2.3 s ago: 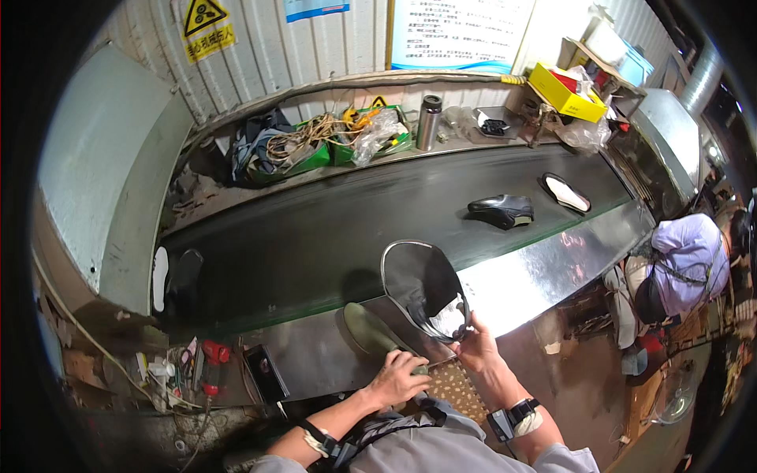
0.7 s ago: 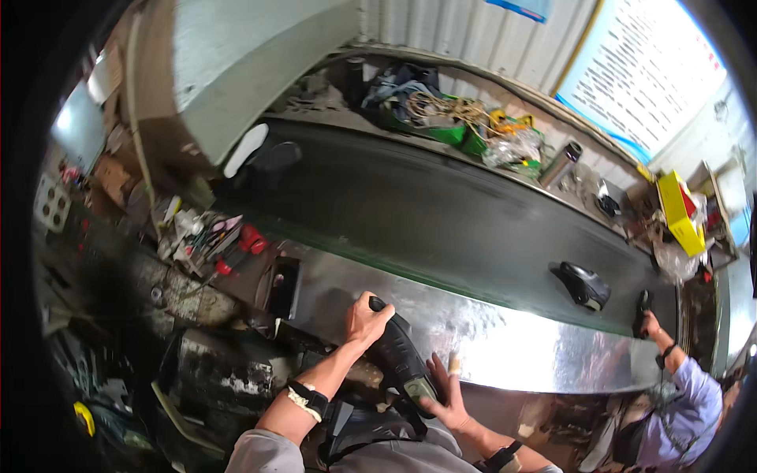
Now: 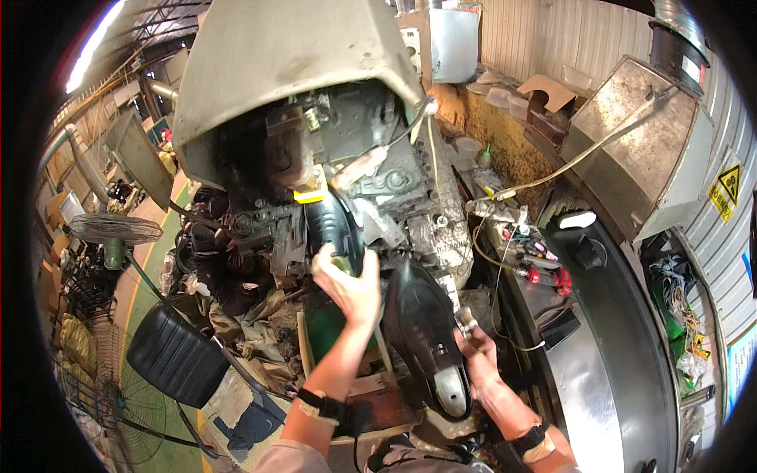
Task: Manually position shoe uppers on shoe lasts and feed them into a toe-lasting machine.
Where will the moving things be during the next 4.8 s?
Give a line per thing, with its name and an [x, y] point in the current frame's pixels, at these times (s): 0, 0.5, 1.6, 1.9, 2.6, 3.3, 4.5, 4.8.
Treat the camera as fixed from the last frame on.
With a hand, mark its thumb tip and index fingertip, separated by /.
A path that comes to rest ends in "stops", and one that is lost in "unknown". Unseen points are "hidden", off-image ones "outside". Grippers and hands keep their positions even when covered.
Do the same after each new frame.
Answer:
black shoe on green last marked 2: [331, 231] [309, 307] hidden hidden hidden hidden hidden hidden
black leather shoe upper: [420, 319] [375, 298] [357, 277] [360, 286] [358, 285] [364, 283] [334, 259] [330, 263]
green shoe last: [448, 388] [392, 360] [363, 319] [360, 326] [360, 326] [384, 343] [335, 306] [329, 300]
left hand: [382, 258]/[342, 245] [328, 338]/[306, 299] [318, 279]/[328, 281] [321, 284]/[330, 284] [316, 279]/[331, 279] [313, 399]/[312, 396] [318, 287]/[337, 285] [365, 345]/[370, 339]
right hand: [455, 333]/[457, 322] [390, 304]/[394, 294] [368, 271]/[373, 268] [369, 270]/[381, 261] [364, 268]/[366, 265] [455, 303]/[474, 300] [371, 280]/[346, 288] [373, 285]/[369, 297]

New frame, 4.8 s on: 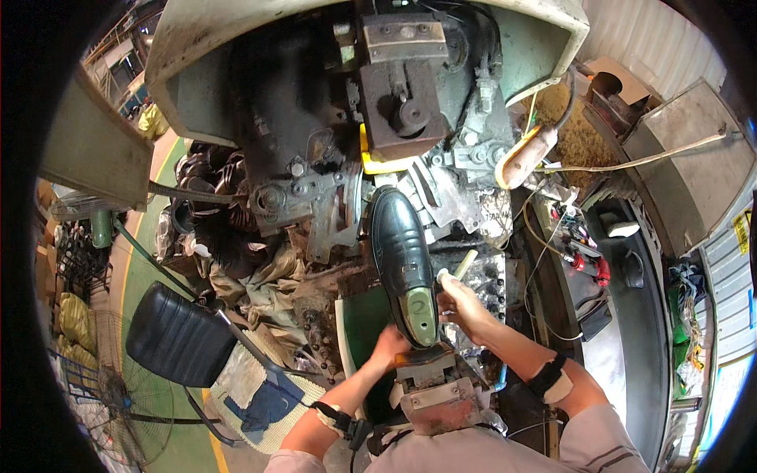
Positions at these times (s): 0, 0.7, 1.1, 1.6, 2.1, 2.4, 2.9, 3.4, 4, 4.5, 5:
black shoe on green last marked 2: hidden [326, 399] [383, 389] [578, 377] [643, 442] [647, 454] stops
black leather shoe upper: [633, 268] [633, 268] [633, 268] [633, 268] [633, 268] [633, 268] [633, 273] [622, 392] [614, 419] [625, 414] [603, 393]
green shoe last: [622, 229] [622, 229] [622, 229] [622, 229] [622, 229] [622, 229] [622, 229] [622, 229] [631, 287] [626, 394] [604, 424]
left hand: [409, 328]/[412, 321] [280, 380]/[277, 364] [279, 304]/[302, 294] [546, 309]/[546, 314] [530, 373]/[535, 360] [555, 359]/[559, 349] [627, 296]/[631, 292] [608, 244]/[610, 221] [609, 288]/[621, 273] [590, 431]/[594, 432] [621, 365]/[616, 366]
right hand: [443, 276]/[431, 285] [433, 372]/[431, 332] [428, 436]/[469, 366] [577, 410]/[600, 378] [643, 451]/[635, 459] [616, 433]/[627, 433] [604, 424]/[604, 426] [623, 412]/[614, 413] [608, 448]/[603, 437] [614, 451]/[614, 441] [578, 434]/[595, 428]

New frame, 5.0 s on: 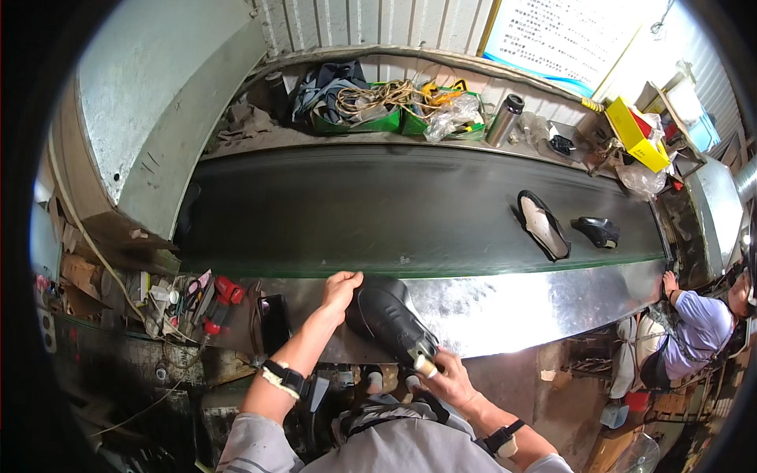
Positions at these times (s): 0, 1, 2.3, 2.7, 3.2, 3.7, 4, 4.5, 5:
black leather shoe upper: [386, 318] [401, 343] outside outside outside outside outside stops
green shoe last: [422, 352] [433, 384] outside outside outside outside outside stops
left hand: [361, 273]/[360, 279] [380, 305]/[367, 307] outside outside outside outside outside outside outside
right hand: [422, 379]/[422, 365] [442, 399]/[445, 344] outside outside outside outside outside [220, 429]/[217, 399] [229, 414]/[219, 383]

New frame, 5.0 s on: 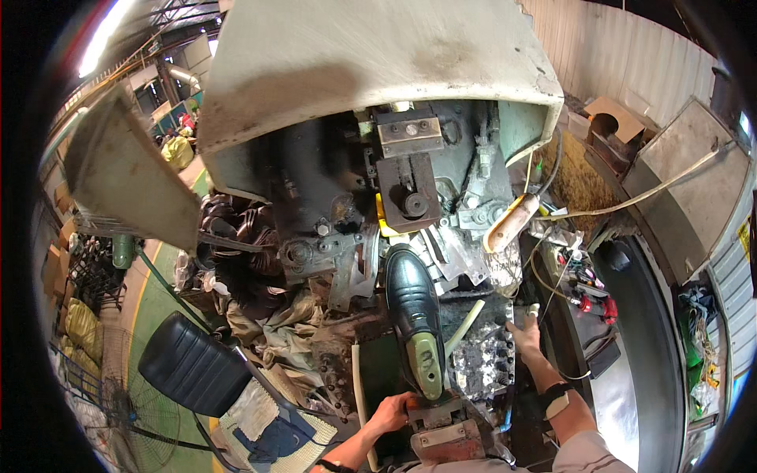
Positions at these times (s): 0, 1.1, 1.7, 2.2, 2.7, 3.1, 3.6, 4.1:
black leather shoe upper: hidden [572, 412] [641, 432] outside stops
green shoe last: hidden [566, 462] [643, 440] outside stops
left hand: [414, 417]/[416, 399] [586, 378]/[577, 367] [606, 416]/[601, 415] [556, 399]/[563, 396] [594, 403]/[598, 398] [588, 352]/[586, 344] [561, 353]/[561, 342] [586, 371]/[584, 364]
right hand: [504, 327]/[525, 312] [539, 472]/[593, 437] [646, 448]/[648, 442] outside [596, 466]/[608, 459] [605, 467]/[608, 466] stops

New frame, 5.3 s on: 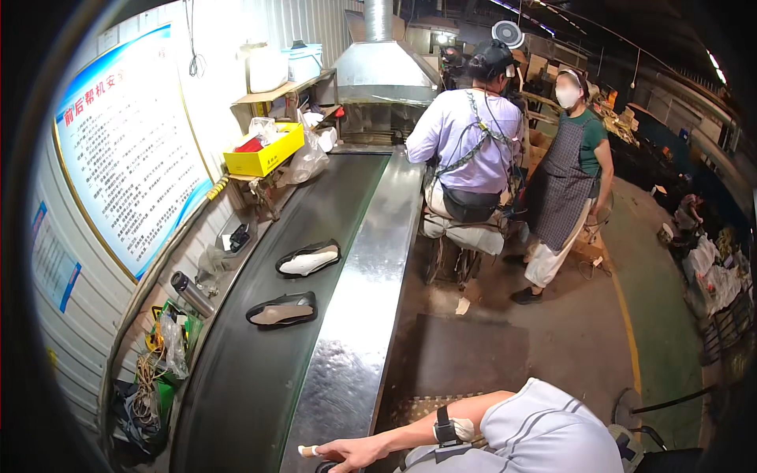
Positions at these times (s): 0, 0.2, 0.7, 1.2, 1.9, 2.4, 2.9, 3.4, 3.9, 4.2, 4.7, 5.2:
black leather shoe upper: [328, 467] outside [247, 440] [244, 424] stops
green shoe last: hidden outside [252, 445] [250, 424] stops
black leather shoe upper: outside outside outside outside outside [289, 471] [327, 419] [324, 425] [322, 467] [323, 462] outside outside
green shoe last marked 3: hidden hidden hidden hidden outside outside outside outside [356, 468] [354, 463] [342, 472] [362, 472]
left hand: outside outside [236, 459]/[240, 454] outside outside outside outside [294, 472]/[308, 468] [272, 471]/[279, 470] [274, 465]/[278, 464] [267, 471]/[273, 472] [297, 469]/outside
right hand: outside/[306, 454] [317, 472]/[293, 451] [337, 436]/[332, 419] [343, 418]/[339, 410] outside/[267, 471] [289, 460]/[283, 446] [352, 404]/[345, 400] [364, 409]/[356, 412] outside outside outside/[324, 460] outside/[344, 457]

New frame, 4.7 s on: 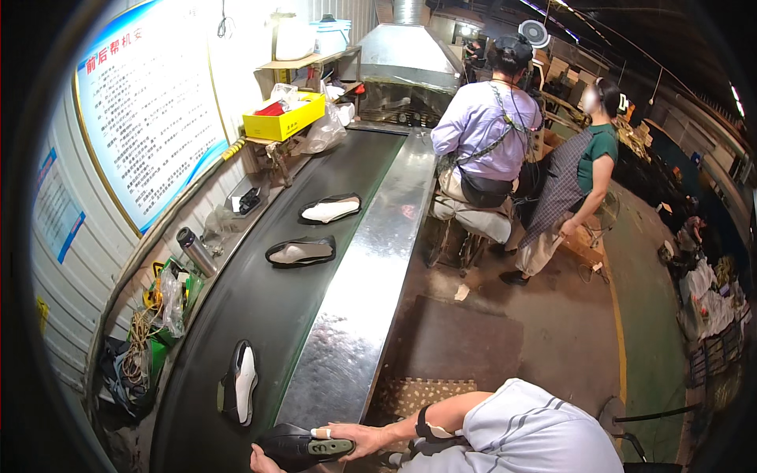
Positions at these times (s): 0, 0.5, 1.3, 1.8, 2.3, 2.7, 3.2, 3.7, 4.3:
black leather shoe upper: [290, 447] [311, 445] outside hidden hidden hidden hidden hidden hidden
green shoe last marked 3: [330, 448] [349, 448] outside hidden hidden hidden hidden hidden hidden
left hand: [253, 441]/[258, 444] [285, 441]/[280, 450] outside unknown
right hand: [342, 460]/[315, 431] [368, 451]/[336, 431] outside unknown

